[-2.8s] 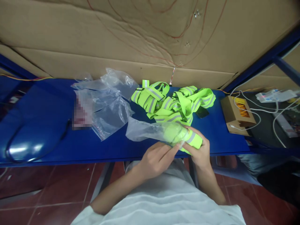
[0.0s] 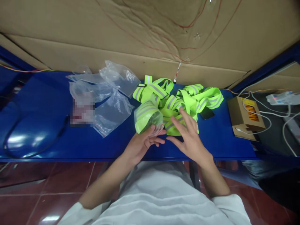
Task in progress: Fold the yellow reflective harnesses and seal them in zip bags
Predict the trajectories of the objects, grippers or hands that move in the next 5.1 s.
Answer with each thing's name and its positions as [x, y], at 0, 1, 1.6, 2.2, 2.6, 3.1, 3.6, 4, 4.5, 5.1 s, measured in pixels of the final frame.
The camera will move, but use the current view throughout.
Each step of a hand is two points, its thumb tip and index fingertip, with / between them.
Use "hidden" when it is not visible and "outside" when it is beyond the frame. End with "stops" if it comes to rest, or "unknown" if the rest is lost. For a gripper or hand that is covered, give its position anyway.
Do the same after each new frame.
folded yellow reflective harness: [148, 117] [151, 133] [149, 144] [149, 151] [148, 152] [150, 145] stops
clear zip bag: [149, 119] [152, 129] [153, 141] [152, 147] [151, 149] [151, 141] stops
left hand: [157, 125]/[162, 130] [149, 112]/[146, 111] [157, 127]/[160, 118] [160, 134]/[164, 129] [160, 134]/[161, 135] [156, 123]/[159, 127] [155, 121]/[159, 125] [156, 122]/[158, 125] [156, 123]/[157, 127] [156, 125]/[156, 128]
right hand: [168, 138]/[165, 121] [169, 118]/[170, 120] [167, 134]/[164, 133] [159, 128]/[160, 131] [156, 130]/[156, 128] [160, 131]/[161, 129] [160, 127]/[161, 127] [159, 128]/[160, 128] [159, 128]/[160, 128] [157, 128]/[162, 131]

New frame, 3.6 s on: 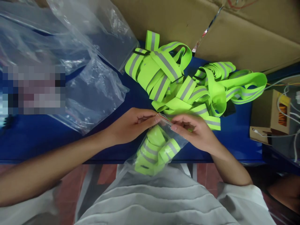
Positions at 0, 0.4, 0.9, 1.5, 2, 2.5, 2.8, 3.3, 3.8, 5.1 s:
folded yellow reflective harness: [155, 152] [155, 152] [156, 152] [156, 152] [153, 152] [150, 151] [150, 151] [150, 152] [151, 153] [150, 143]
clear zip bag: [156, 146] [156, 147] [157, 147] [156, 148] [155, 147] [152, 146] [151, 146] [152, 147] [152, 148] [152, 136]
left hand: [164, 119]/[166, 122] [164, 120]/[165, 122] [164, 122]/[165, 125] [165, 126]/[163, 128] [162, 125]/[159, 126] [162, 123]/[158, 126] [165, 129]/[163, 126] [163, 126]/[163, 128] [165, 128]/[164, 128] [159, 116]/[156, 114]
right hand: [169, 128]/[169, 126] [167, 128]/[169, 128] [167, 129]/[169, 128] [165, 130]/[172, 133] [166, 133]/[170, 132] [167, 130]/[173, 133] [167, 131]/[171, 133] [165, 131]/[169, 130] [169, 128]/[169, 132] [177, 123]/[180, 121]

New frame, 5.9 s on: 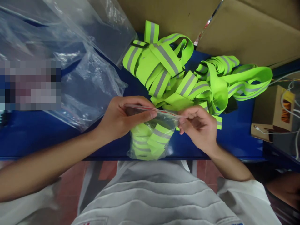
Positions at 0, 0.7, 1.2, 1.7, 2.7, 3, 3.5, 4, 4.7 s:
folded yellow reflective harness: [150, 140] [160, 136] [165, 110] [153, 82] outside outside stops
clear zip bag: [152, 133] [161, 131] [170, 106] [149, 76] outside outside stops
pile of empty clear zip bags: [79, 63] [79, 63] [79, 63] [79, 63] [79, 63] [90, 65] [109, 63] [102, 57] [102, 57]
left hand: [158, 115]/[156, 114] [161, 125]/[166, 101] [164, 130]/[162, 93] [148, 98]/[143, 73] outside [52, 54]/[64, 44] [81, 83]/[96, 71] [3, 90]/[8, 90] [146, 91]/[149, 70]
right hand: [177, 122]/[180, 120] [187, 117]/[188, 117] [200, 124]/[212, 98] [174, 125]/[185, 99] [169, 129]/[166, 115] [167, 130]/[163, 116] [166, 132]/[160, 118] [164, 130]/[157, 117] [186, 72]/[182, 63]

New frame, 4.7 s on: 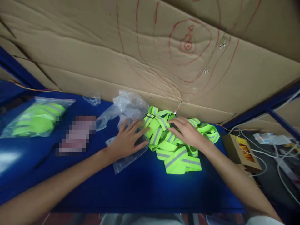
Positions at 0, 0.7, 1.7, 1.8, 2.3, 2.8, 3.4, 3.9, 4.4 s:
right hand: [169, 130]/[167, 125] [161, 120]/[169, 125] [161, 116]/[171, 122] stops

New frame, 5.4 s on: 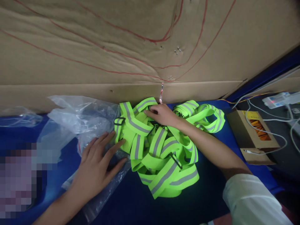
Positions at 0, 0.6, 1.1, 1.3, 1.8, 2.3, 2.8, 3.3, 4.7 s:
left hand: [122, 156]/[123, 142] [122, 156]/[123, 142] [122, 157]/[123, 142] [122, 157]/[124, 142] [121, 157]/[123, 142] [122, 157]/[124, 142] [123, 157]/[124, 142] [122, 157]/[123, 143] [103, 152]/[105, 148]
right hand: [141, 112]/[155, 117] [141, 111]/[155, 116] [140, 110]/[155, 116] [140, 110]/[155, 116] [141, 111]/[155, 117] [142, 112]/[155, 116] [142, 112]/[156, 116] [146, 121]/[154, 123] [145, 159]/[138, 135]

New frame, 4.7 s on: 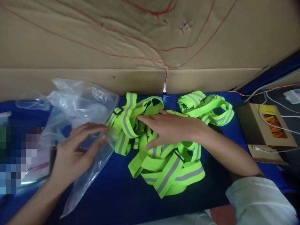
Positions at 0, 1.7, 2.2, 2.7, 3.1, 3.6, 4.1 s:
yellow reflective harness with black patch: [166, 164] [101, 112] [109, 120] [119, 125] [128, 130] [124, 127] [131, 134]
right hand: [145, 146]/[139, 123] [147, 140]/[136, 139] [163, 130]/[167, 122] [134, 133]/[129, 97] [122, 149]/[125, 96] [141, 117]/[131, 101] [123, 140]/[118, 119]

